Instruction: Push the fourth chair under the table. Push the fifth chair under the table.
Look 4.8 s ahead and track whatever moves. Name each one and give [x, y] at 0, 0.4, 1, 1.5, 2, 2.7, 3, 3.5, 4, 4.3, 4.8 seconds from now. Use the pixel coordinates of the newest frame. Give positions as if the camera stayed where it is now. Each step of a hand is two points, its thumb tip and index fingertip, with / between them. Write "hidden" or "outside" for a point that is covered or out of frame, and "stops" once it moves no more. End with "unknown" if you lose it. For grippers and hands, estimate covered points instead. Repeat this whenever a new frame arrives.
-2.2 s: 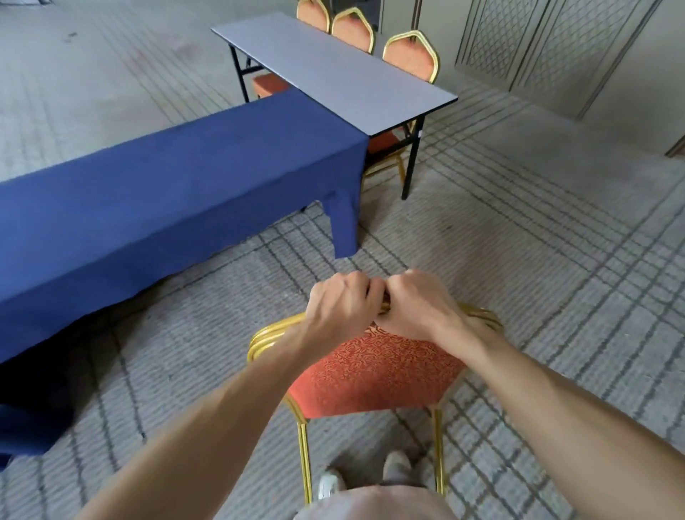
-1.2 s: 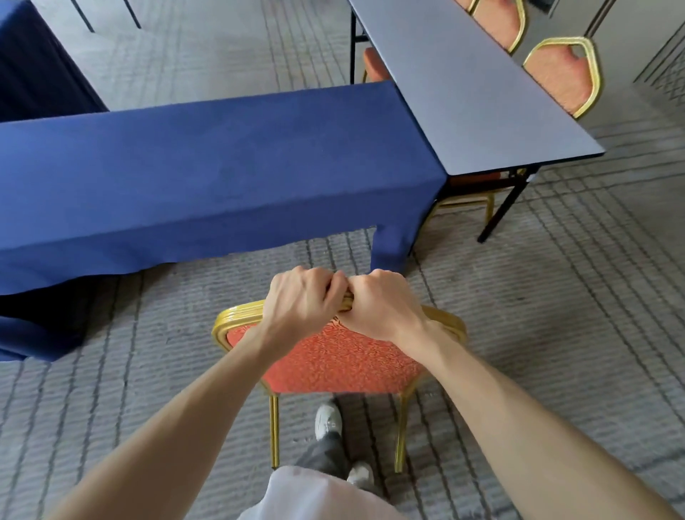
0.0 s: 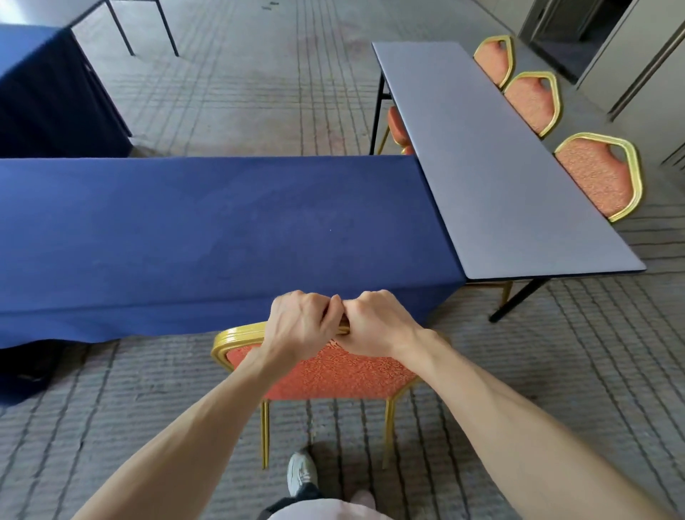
orange banquet chair with gold frame: [330, 370] [349, 372] [329, 351] [324, 347] [329, 321] [342, 279] [334, 281] [352, 276] hidden hidden hidden
left hand: [332, 298]/[307, 324] [339, 318]/[321, 346] [341, 289]/[322, 321] [343, 300]/[325, 323] [344, 299]/[331, 319] [344, 270]/[335, 285] [331, 260]/[336, 265] [206, 213]/[211, 218] outside unknown
right hand: [335, 323]/[346, 324] [344, 345]/[359, 348] [344, 315]/[367, 323] [349, 322]/[363, 330] [345, 324]/[352, 325] [354, 290]/[359, 288] [338, 284]/[342, 277] [216, 225]/[214, 218] outside unknown

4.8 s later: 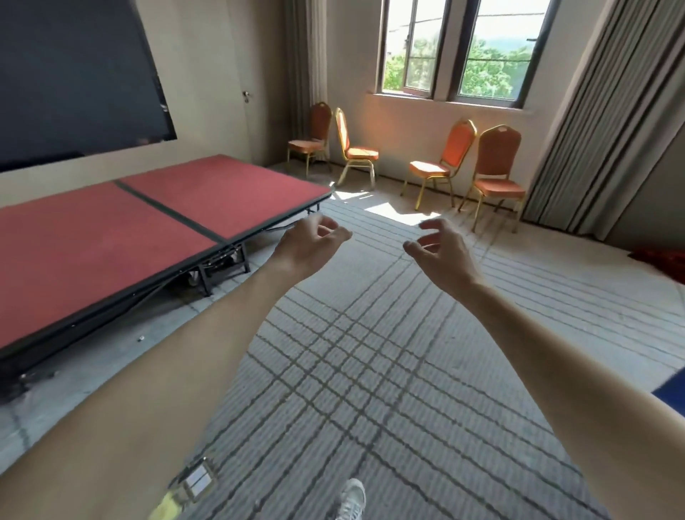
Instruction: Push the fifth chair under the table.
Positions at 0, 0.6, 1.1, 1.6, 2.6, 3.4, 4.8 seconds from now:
left hand: [350, 228]/[342, 229] [337, 141]/[330, 144] [319, 111]/[315, 115] [338, 104]/[335, 108] [342, 92]/[341, 95] [330, 94]/[329, 96] [321, 94]/[321, 98]
right hand: [404, 242]/[418, 226] [362, 148]/[369, 142] [340, 115]/[345, 111] [355, 109]/[357, 107] [351, 94]/[351, 92] [340, 92]/[340, 91] [328, 95]/[329, 95]

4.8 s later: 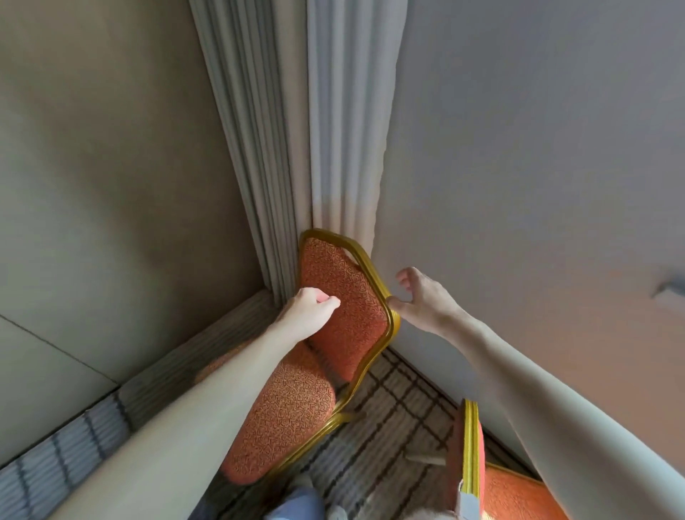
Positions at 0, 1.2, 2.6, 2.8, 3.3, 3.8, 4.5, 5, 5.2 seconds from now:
orange banquet chair with gold frame: [321, 359] [323, 347] [217, 383] [202, 398] [149, 442] outside outside outside outside
left hand: [339, 299]/[335, 312] [360, 243]/[359, 262] [132, 284]/[155, 308] [70, 317]/[99, 350] outside outside outside unknown
right hand: [389, 300]/[398, 278] [355, 247]/[338, 245] [158, 289]/[151, 285] [106, 324]/[100, 315] outside outside outside unknown

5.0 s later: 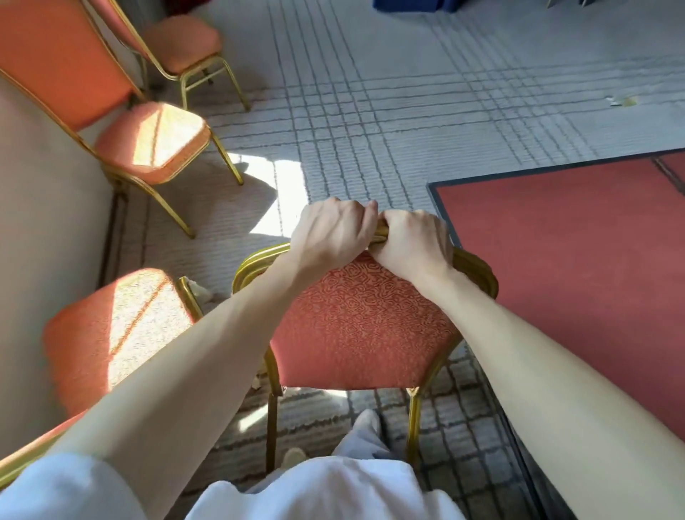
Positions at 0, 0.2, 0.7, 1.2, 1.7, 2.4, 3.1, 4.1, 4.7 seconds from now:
orange banquet chair with gold frame: [359, 322] [362, 275] [367, 204] [358, 109] [383, 41] outside outside outside outside
left hand: [375, 198]/[353, 227] [362, 152]/[350, 180] [361, 108]/[348, 130] [364, 30]/[348, 45] outside/[372, 8] outside outside outside outside
right hand: [370, 230]/[381, 233] [365, 188]/[372, 190] [363, 133]/[366, 137] [359, 57]/[369, 59] [383, 13]/[391, 13] outside outside outside outside

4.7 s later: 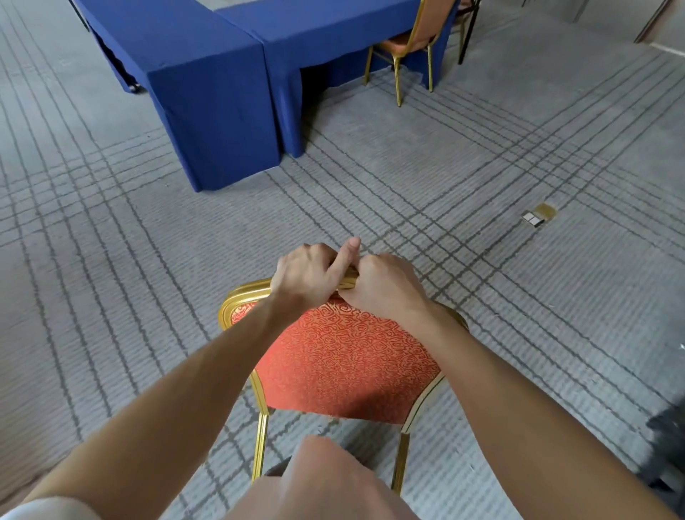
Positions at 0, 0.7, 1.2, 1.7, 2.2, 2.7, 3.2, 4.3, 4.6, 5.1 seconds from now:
orange banquet chair with gold frame: [342, 359] [366, 226] [399, 141] [431, 105] [439, 71] [440, 48] [443, 12] outside outside outside
left hand: [356, 240]/[331, 279] [373, 146]/[364, 160] [410, 83]/[402, 96] [430, 78]/[424, 89] [442, 27]/[435, 40] [443, 3]/[440, 11] outside outside outside outside
right hand: [340, 283]/[358, 283] [367, 170]/[377, 169] [407, 106]/[415, 107] [437, 88]/[442, 88] [438, 41]/[443, 46] [439, 19]/[444, 22] outside outside outside outside

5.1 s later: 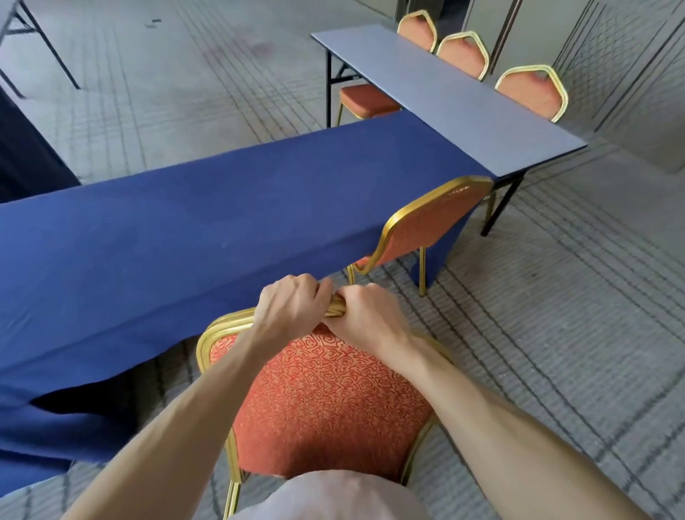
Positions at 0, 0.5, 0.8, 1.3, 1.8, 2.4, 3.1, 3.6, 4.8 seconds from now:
orange banquet chair with gold frame: [326, 397] [343, 332] [372, 308] [366, 299] [344, 299] [337, 269] [309, 223] [307, 229] [318, 254]
left hand: [320, 277]/[307, 298] [318, 278]/[307, 307] [352, 277]/[341, 306] [341, 267]/[331, 291] [334, 259]/[325, 279] [332, 246]/[322, 265] [300, 201]/[291, 220] [303, 208]/[294, 226] [233, 272]/[240, 277]
right hand: [316, 305]/[336, 308] [333, 300]/[340, 301] [362, 299]/[358, 293] [353, 283]/[363, 282] [343, 278]/[359, 274] [340, 265]/[343, 262] [308, 215]/[319, 216] [313, 224]/[320, 225] [275, 263]/[264, 265]

